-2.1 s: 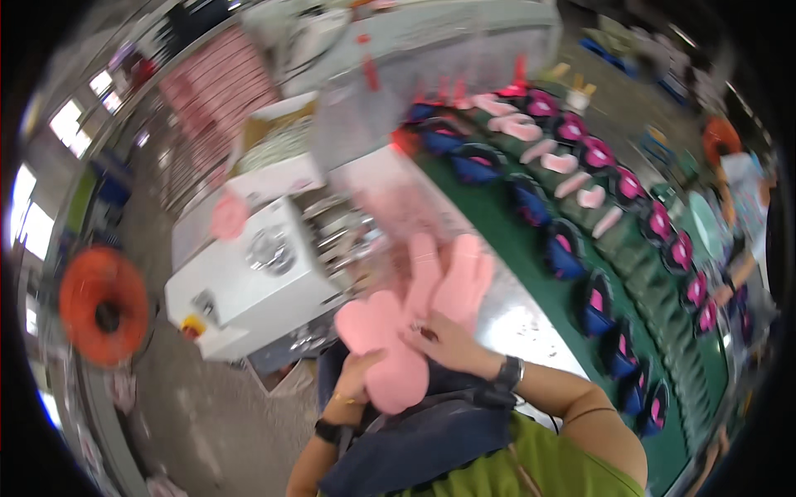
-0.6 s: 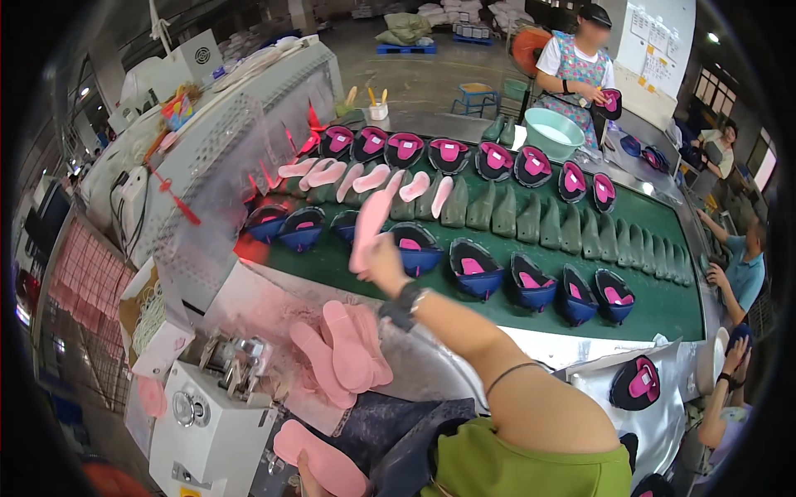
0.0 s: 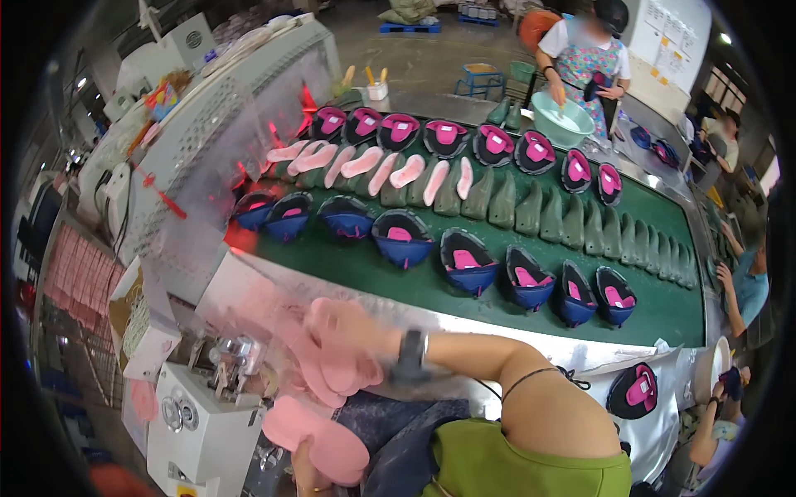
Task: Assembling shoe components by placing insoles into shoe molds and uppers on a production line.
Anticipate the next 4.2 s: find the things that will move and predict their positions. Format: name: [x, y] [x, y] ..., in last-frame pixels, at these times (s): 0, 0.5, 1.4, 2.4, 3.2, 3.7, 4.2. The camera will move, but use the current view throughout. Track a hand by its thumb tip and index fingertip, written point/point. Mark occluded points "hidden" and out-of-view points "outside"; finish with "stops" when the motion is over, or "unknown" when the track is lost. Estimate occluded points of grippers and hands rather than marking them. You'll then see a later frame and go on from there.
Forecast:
stack of pink insoles: [317, 441] [319, 455] [315, 458] [332, 431] [329, 454] [321, 457] [324, 451]
pink insole: hidden [256, 390] [241, 288] [485, 192] stops
pink insole: hidden hidden hidden hidden [250, 367] [276, 269] [530, 194]
left hand: [303, 436]/[318, 428] [299, 444]/[322, 437] [299, 450]/[308, 441] [332, 444]/[335, 433] [311, 447]/[324, 437] [304, 453]/[322, 442] [306, 446]/[323, 436]
right hand: [326, 330]/[327, 320] [284, 351]/[288, 333] [267, 293]/[275, 295] [333, 408]/[336, 403] [294, 316]/[298, 301] [290, 282]/[292, 284] [516, 212]/[518, 203]

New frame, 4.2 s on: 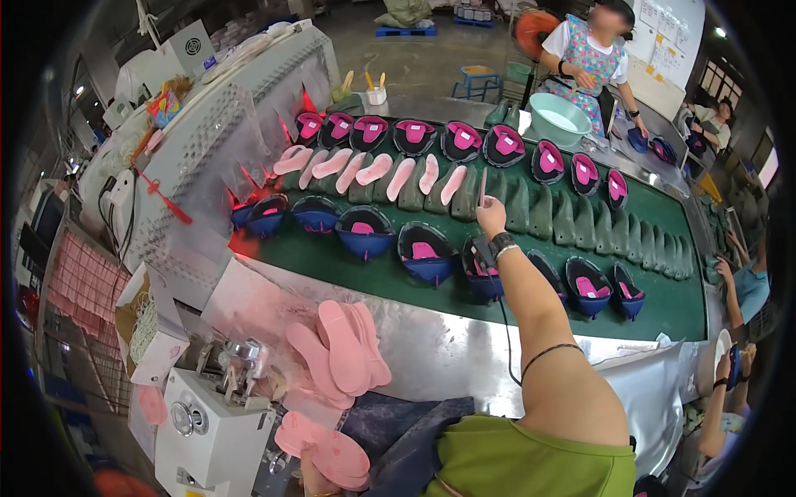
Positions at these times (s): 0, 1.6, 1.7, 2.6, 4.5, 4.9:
stack of pink insoles: [325, 451] [326, 469] [319, 478] [334, 458] [341, 461] [343, 457]
pink insole: [483, 189] [443, 190] stops
pink insole: hidden [249, 331] [234, 325] [473, 200] stops
pink insole: hidden hidden hidden hidden [502, 214] [495, 196]
left hand: [307, 448]/[322, 437] [336, 472]/[319, 458] [299, 473]/[311, 462] [321, 437]/[322, 428] [324, 450]/[349, 445] [334, 452]/[343, 442]
right hand: [479, 207]/[480, 199] [256, 344]/[267, 338] [246, 340]/[254, 336] [385, 275]/[379, 266] [487, 230]/[497, 223] [401, 272]/[400, 258]

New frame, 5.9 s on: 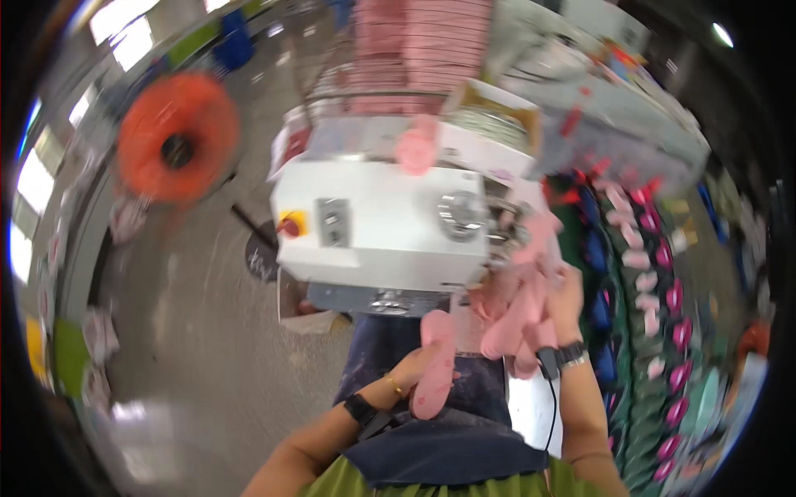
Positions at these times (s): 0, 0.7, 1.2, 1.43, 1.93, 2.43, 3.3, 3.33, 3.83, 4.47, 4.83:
stack of pink insoles: [434, 364] [439, 355] [433, 362] [434, 360] [453, 364] [469, 356] [431, 368] [433, 368] [428, 360] [457, 368] [465, 348]
pink insole: [535, 242] [604, 242] [639, 334] [650, 355] [660, 396] [664, 384] stops
pink insole: hidden hidden hidden hidden hidden hidden [558, 277] [550, 277] [594, 258] [665, 407] [666, 401]
left hand: [442, 347]/[453, 354] [436, 336]/[458, 343] [427, 343]/[450, 353] [438, 361]/[446, 361] [450, 354]/[467, 366] [468, 357]/[474, 347] [432, 346]/[447, 354] [433, 347]/[447, 354] [427, 351]/[435, 352] [458, 353]/[465, 370] [475, 341]/[482, 343]
right hand: [552, 277]/[558, 270] [599, 246]/[600, 254] [635, 305]/[635, 306] [633, 339]/[634, 337] [640, 402]/[645, 404] [564, 352]/[563, 346] [560, 277]/[567, 276] [561, 276]/[567, 276] [574, 259]/[567, 265] [644, 402]/[651, 398] [513, 353]/[510, 349]

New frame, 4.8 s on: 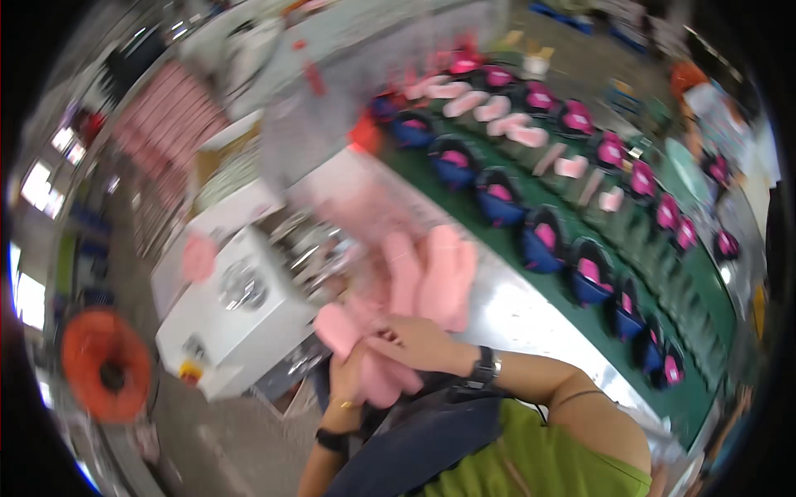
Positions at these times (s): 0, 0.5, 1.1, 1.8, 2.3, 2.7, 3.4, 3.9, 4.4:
stack of pink insoles: [358, 354] [372, 394] [356, 396] [354, 368] [365, 370] [369, 396] [367, 395] [322, 407] [367, 388]
pink insole: [383, 344] [367, 262] [350, 226] [626, 231] [616, 215] stops
pink insole: hidden hidden hidden hidden hidden [402, 302] [369, 259] [457, 185] [632, 224]
left hand: [358, 343]/[369, 336] [355, 376]/[383, 378] [339, 380]/[365, 378] [344, 359]/[367, 364] [364, 355]/[381, 358] [357, 377]/[378, 376] [371, 399]/[371, 384] [337, 398]/[352, 392] [353, 380]/[371, 377]
right hand: [380, 333]/[382, 327] [367, 247]/[378, 231] [353, 230]/[365, 224] [606, 241]/[615, 237] [418, 320]/[422, 313] [397, 293]/[401, 276] [395, 258]/[394, 242] [450, 205]/[448, 207] [623, 235]/[626, 227]

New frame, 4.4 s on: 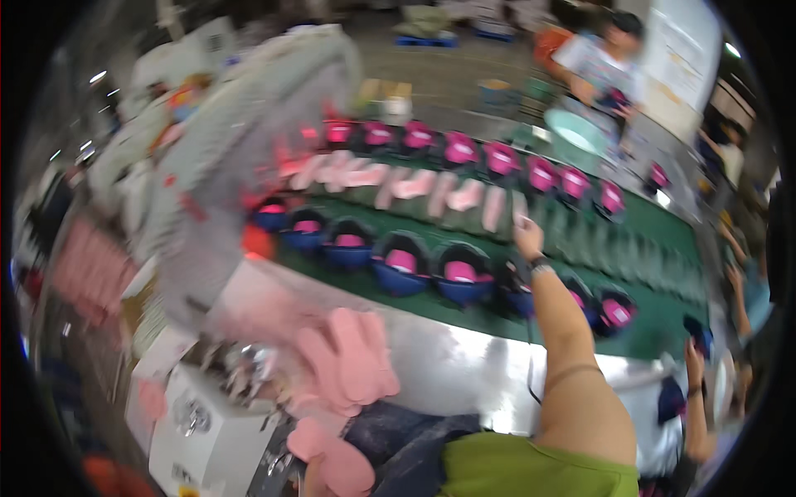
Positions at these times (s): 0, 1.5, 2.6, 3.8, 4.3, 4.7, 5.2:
stack of pink insoles: [332, 457] [338, 467] [344, 463] [337, 475] [332, 473] [334, 459] [332, 454]
pink insole: [519, 214] [503, 212] stops
pink insole: hidden [289, 349] [525, 223] stops
pink insole: hidden hidden hidden [288, 354] [317, 282] [564, 241] [544, 235]
left hand: [316, 454]/[333, 447] [319, 460]/[335, 450] [328, 451]/[350, 447] [313, 465]/[337, 456] [340, 479]/[327, 467] [321, 455]/[335, 449] [327, 456]/[328, 445]
right hand: [514, 228]/[515, 219] [297, 329]/[306, 324] [524, 244]/[527, 232] [304, 336]/[308, 329] [320, 292]/[324, 296] [555, 263]/[560, 254] [353, 393]/[358, 388]

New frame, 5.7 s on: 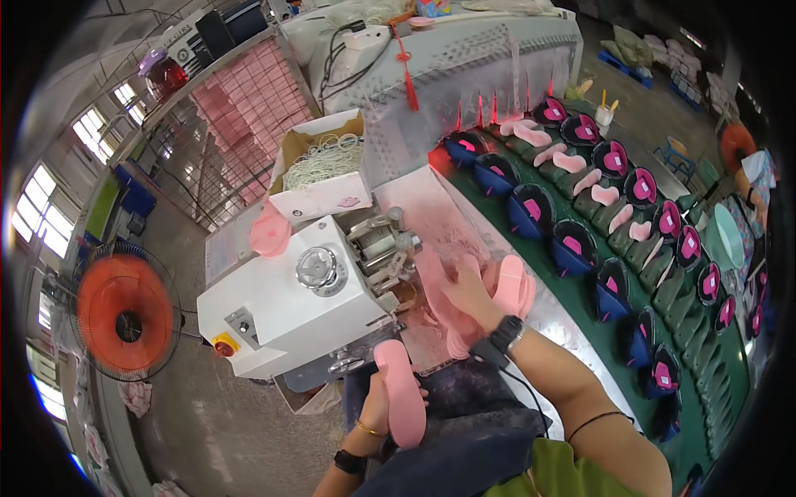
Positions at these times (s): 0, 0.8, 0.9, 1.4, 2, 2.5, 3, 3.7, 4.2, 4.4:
stack of pink insoles: [402, 393] [391, 403] [394, 401] [404, 384] [426, 380] [409, 408] [404, 405] [401, 398] [421, 392] [405, 381]
pink insole: [435, 283] [419, 225] [467, 207] [682, 291] [674, 286] stops
pink insole: hidden hidden hidden hidden [459, 364] [432, 289] [439, 261] [680, 298] [691, 301] [691, 301]
left hand: [383, 364]/[413, 368] [374, 379]/[403, 377] [379, 375]/[407, 375] [423, 391]/[409, 367] [416, 366]/[424, 358] [397, 385]/[426, 389] [391, 385]/[413, 388] [394, 373]/[411, 382] [419, 375]/[426, 367] [413, 365]/[417, 356]
right hand: [445, 279]/[453, 260] [427, 242]/[435, 246] [458, 225]/[459, 227] [659, 300]/[668, 298] [462, 354]/[466, 348] [439, 267]/[449, 258] [442, 257]/[450, 257] [654, 302]/[662, 303] [561, 307]/[560, 300] [441, 374]/[439, 361]

